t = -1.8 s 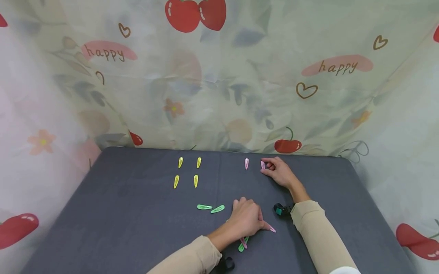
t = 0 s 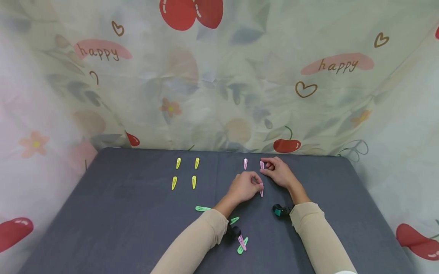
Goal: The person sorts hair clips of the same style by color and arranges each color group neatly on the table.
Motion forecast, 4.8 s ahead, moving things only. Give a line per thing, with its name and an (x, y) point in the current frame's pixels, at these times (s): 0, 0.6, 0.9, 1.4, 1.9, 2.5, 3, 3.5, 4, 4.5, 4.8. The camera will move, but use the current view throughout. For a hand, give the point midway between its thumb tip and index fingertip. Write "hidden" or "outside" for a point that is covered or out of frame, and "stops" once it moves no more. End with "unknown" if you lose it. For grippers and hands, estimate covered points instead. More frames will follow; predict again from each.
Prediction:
pink hair clip: (241, 241) (241, 241) (241, 241) (241, 241) (241, 241) (241, 241) (241, 241) (241, 241) (241, 240) (241, 225) (241, 217)
left hand: (261, 184) (264, 180) (264, 180) (263, 171) (272, 176) (259, 205) (242, 219) (241, 236) (241, 238) (243, 229) (243, 210)

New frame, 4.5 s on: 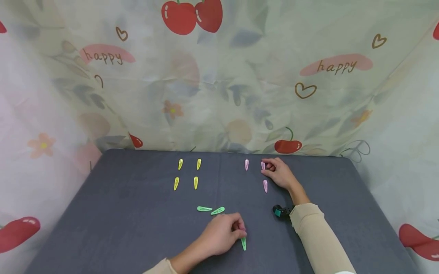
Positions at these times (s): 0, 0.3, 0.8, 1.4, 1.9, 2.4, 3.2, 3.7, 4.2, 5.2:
pink hair clip: (242, 225) (241, 216) (244, 186) stops
left hand: (244, 229) (244, 210) (245, 180) (247, 178) (246, 180) (247, 173) (226, 173) (206, 184) (200, 197) (199, 206)
right hand: (261, 165) (261, 165) (261, 164) (261, 165) (260, 165) (261, 162) (259, 166) (248, 191) (239, 222) (241, 239)

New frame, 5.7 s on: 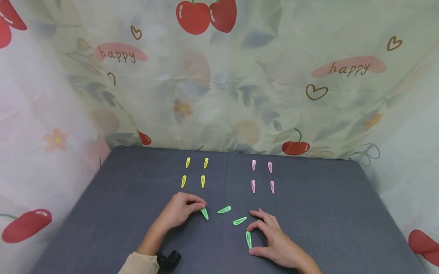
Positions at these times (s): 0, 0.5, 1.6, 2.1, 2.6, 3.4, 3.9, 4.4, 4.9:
green hair clip: (204, 212) (182, 210) (178, 205) stops
green hair clip: (248, 240) (248, 240) (249, 240) (248, 239) (242, 246) (217, 216) (202, 206) stops
left hand: (206, 203) (186, 201) (182, 204) stops
right hand: (247, 239) (247, 239) (247, 239) (247, 236) (242, 239) (219, 208) (205, 198) (202, 197) (203, 188)

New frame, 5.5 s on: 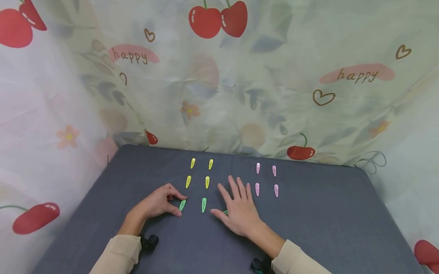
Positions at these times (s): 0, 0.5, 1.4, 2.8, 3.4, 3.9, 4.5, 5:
green hair clip: (226, 212) (226, 212) (230, 216) (218, 222) (171, 238) stops
right hand: (216, 195) (222, 210) (231, 212) (213, 212) (173, 229) (175, 230) (183, 210) (207, 219)

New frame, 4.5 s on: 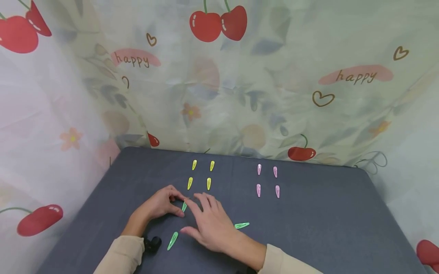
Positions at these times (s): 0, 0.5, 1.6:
right hand: (185, 212) (209, 220) (241, 227)

